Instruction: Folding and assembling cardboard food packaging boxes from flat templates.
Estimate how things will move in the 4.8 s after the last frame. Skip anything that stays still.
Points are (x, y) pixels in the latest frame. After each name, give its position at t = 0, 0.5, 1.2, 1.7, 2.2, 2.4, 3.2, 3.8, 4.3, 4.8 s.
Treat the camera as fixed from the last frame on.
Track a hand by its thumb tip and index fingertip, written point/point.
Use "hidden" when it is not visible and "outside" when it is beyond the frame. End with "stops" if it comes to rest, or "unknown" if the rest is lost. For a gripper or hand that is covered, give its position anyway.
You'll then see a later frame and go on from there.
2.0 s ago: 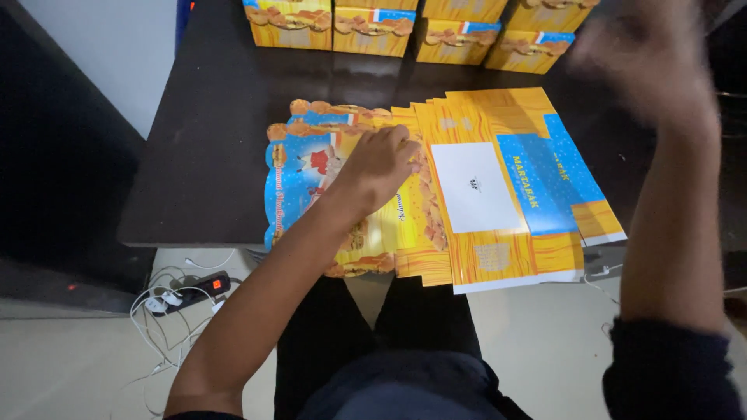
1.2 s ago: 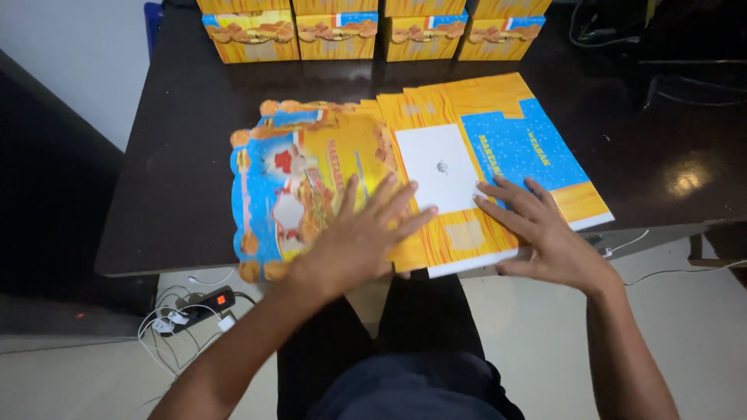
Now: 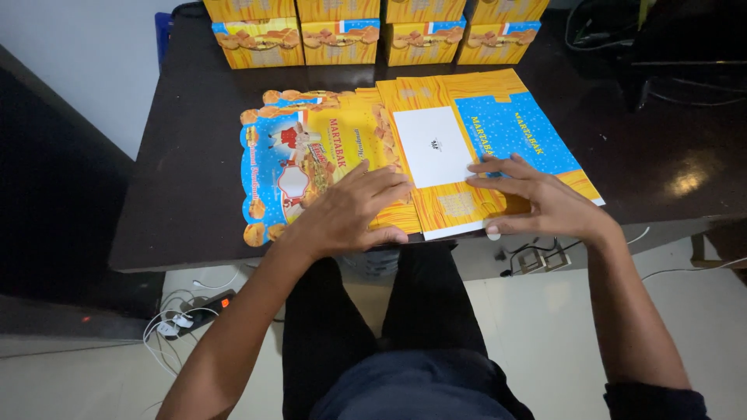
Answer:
yellow and blue martabak box template: (391, 157) (389, 156) (388, 156) (389, 154) (388, 154) (389, 152) (386, 112) (377, 76) (439, 132) (428, 137)
left hand: (409, 242)/(415, 188) (409, 240)/(413, 187) (439, 249)/(439, 202) (434, 241)/(434, 210) (437, 224)/(429, 215) (433, 201)/(432, 202) (420, 114)/(420, 109) (457, 243)/(478, 211) (433, 237)/(417, 180) (287, 164)/(305, 149)
right hand: (487, 231)/(467, 183) (487, 234)/(477, 203) (490, 232)/(489, 221) (493, 230)/(487, 221) (494, 230)/(487, 213) (493, 225)/(486, 190) (512, 184)/(594, 95) (511, 50)/(506, 58) outside unknown

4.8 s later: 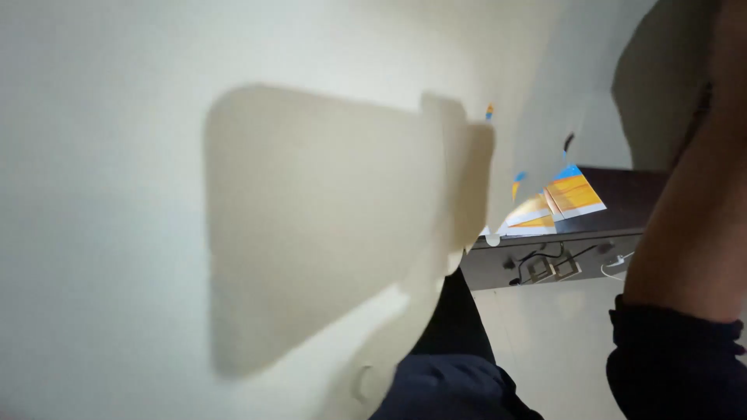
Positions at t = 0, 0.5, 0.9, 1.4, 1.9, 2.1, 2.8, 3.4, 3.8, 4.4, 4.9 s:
yellow and blue martabak box template: (433, 148) (419, 155) (408, 170) (403, 175) (382, 175) (354, 179) (369, 165) (367, 163) (366, 152) (369, 142) (363, 145)
left hand: (298, 177)/(315, 161) (285, 197)/(270, 183) (375, 221)/(357, 185) (456, 260)/(451, 209) (403, 193)/(405, 184) (386, 200)/(379, 200) (400, 202)/(419, 194) (462, 251)/(434, 217) (435, 193)/(453, 171) (436, 148)/(454, 136) (437, 149)/(466, 136)

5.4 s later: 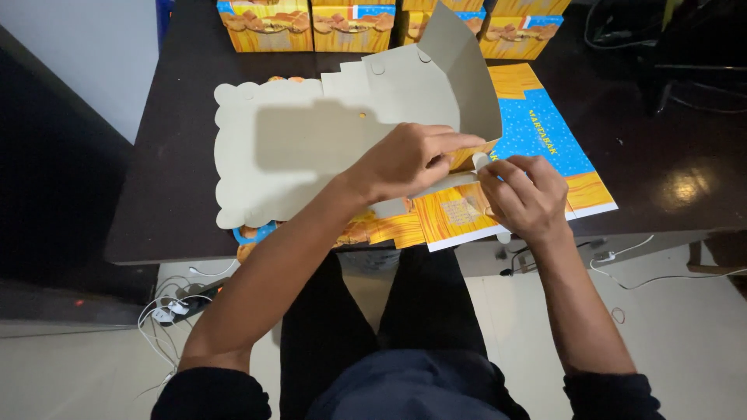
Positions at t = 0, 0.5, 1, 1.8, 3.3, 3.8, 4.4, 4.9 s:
yellow and blue martabak box template: (368, 135) (371, 134) (374, 133) (372, 133) (423, 118) (440, 112) (444, 106) (473, 91)
left hand: (452, 154)/(488, 141) (451, 158)/(488, 144) (464, 171)/(492, 161) (475, 186)/(484, 174) (455, 202)/(473, 153) (428, 171)/(441, 159) (452, 165)/(451, 159) (484, 152)/(483, 159)
right hand: (486, 169)/(482, 177) (489, 167)/(483, 179) (485, 172)/(481, 178) (481, 169)/(490, 164) (528, 142)/(538, 149) (487, 159)/(485, 130) (473, 167)/(481, 178) (490, 160)/(483, 182)

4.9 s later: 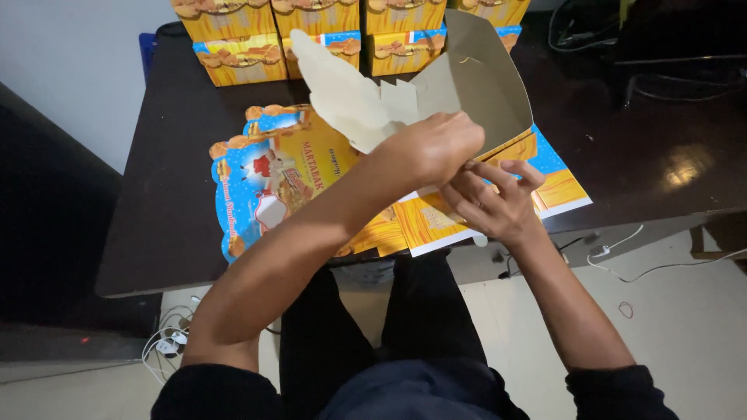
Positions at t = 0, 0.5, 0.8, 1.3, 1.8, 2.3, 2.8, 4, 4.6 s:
yellow and blue martabak box template: (432, 105) (432, 102) (433, 101) (433, 102) (431, 103) (431, 105) (419, 104) (353, 81) (358, 106)
left hand: (451, 161)/(452, 168) (476, 156)/(470, 163) (469, 156)/(469, 156) (481, 157)/(478, 161) (477, 162)/(478, 168) (490, 182)/(485, 178) (464, 174)/(471, 167) (313, 120)/(321, 132) (369, 160)/(356, 145)
right hand: (452, 170)/(449, 191) (460, 177)/(459, 193) (460, 182)/(457, 191) (463, 188)/(465, 193) (471, 185)/(474, 196) (461, 209)/(483, 205) (463, 186)/(508, 169) (454, 107)/(447, 87) (444, 110)/(442, 106)

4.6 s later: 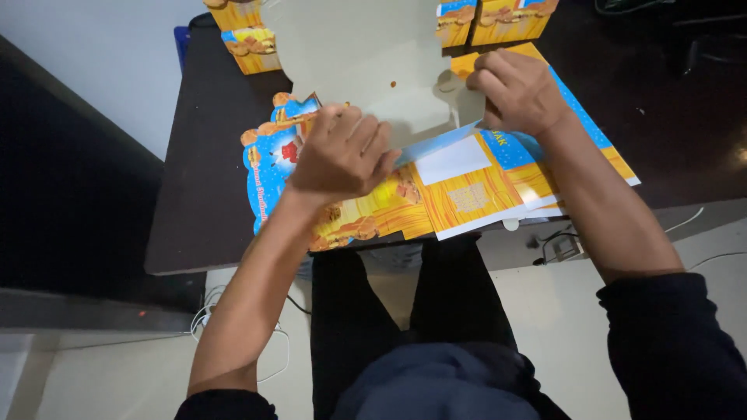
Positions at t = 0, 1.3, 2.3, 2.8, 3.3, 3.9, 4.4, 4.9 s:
yellow and blue martabak box template: (385, 87) (323, 86) (381, 83) stops
left hand: (397, 144)/(384, 129) (372, 107)/(368, 100) (393, 141)/(404, 106) (397, 148)/(419, 111) (405, 156)/(421, 109) (414, 150)/(401, 96) (420, 153)/(408, 107) (421, 153)/(416, 115)
right hand: (476, 87)/(474, 83) (423, 179)/(408, 140) (402, 167)/(411, 162) (407, 145)/(414, 142) (410, 147)/(418, 136) (408, 139)/(411, 129) stops

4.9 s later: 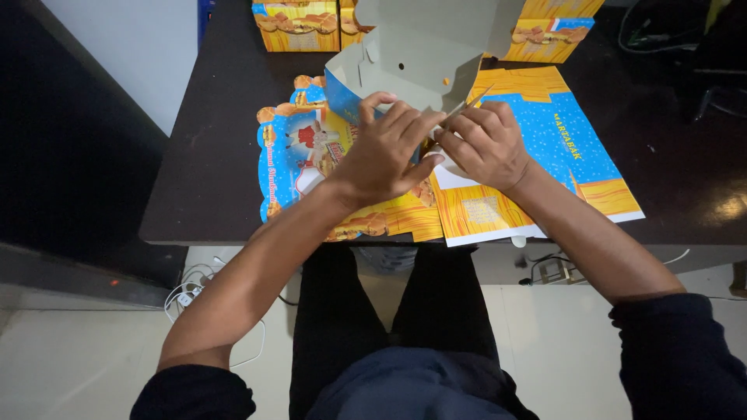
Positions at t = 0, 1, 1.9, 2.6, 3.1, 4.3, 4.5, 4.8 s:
yellow and blue martabak box template: (418, 76) (435, 72) (439, 75) (415, 80) (417, 66) (414, 62) (398, 63) (391, 63)
left hand: (443, 158)/(445, 118) (390, 107)/(403, 116) (382, 110)/(398, 113) (428, 130)/(407, 121) (437, 116)/(429, 88) (451, 104)/(470, 89) (454, 101)/(459, 95) (447, 103)/(447, 111)
right hand: (433, 138)/(436, 132) (478, 96)/(470, 84) (468, 102)/(462, 94) (441, 139)/(439, 137) (451, 115)/(454, 120) (462, 107)/(461, 113) stops

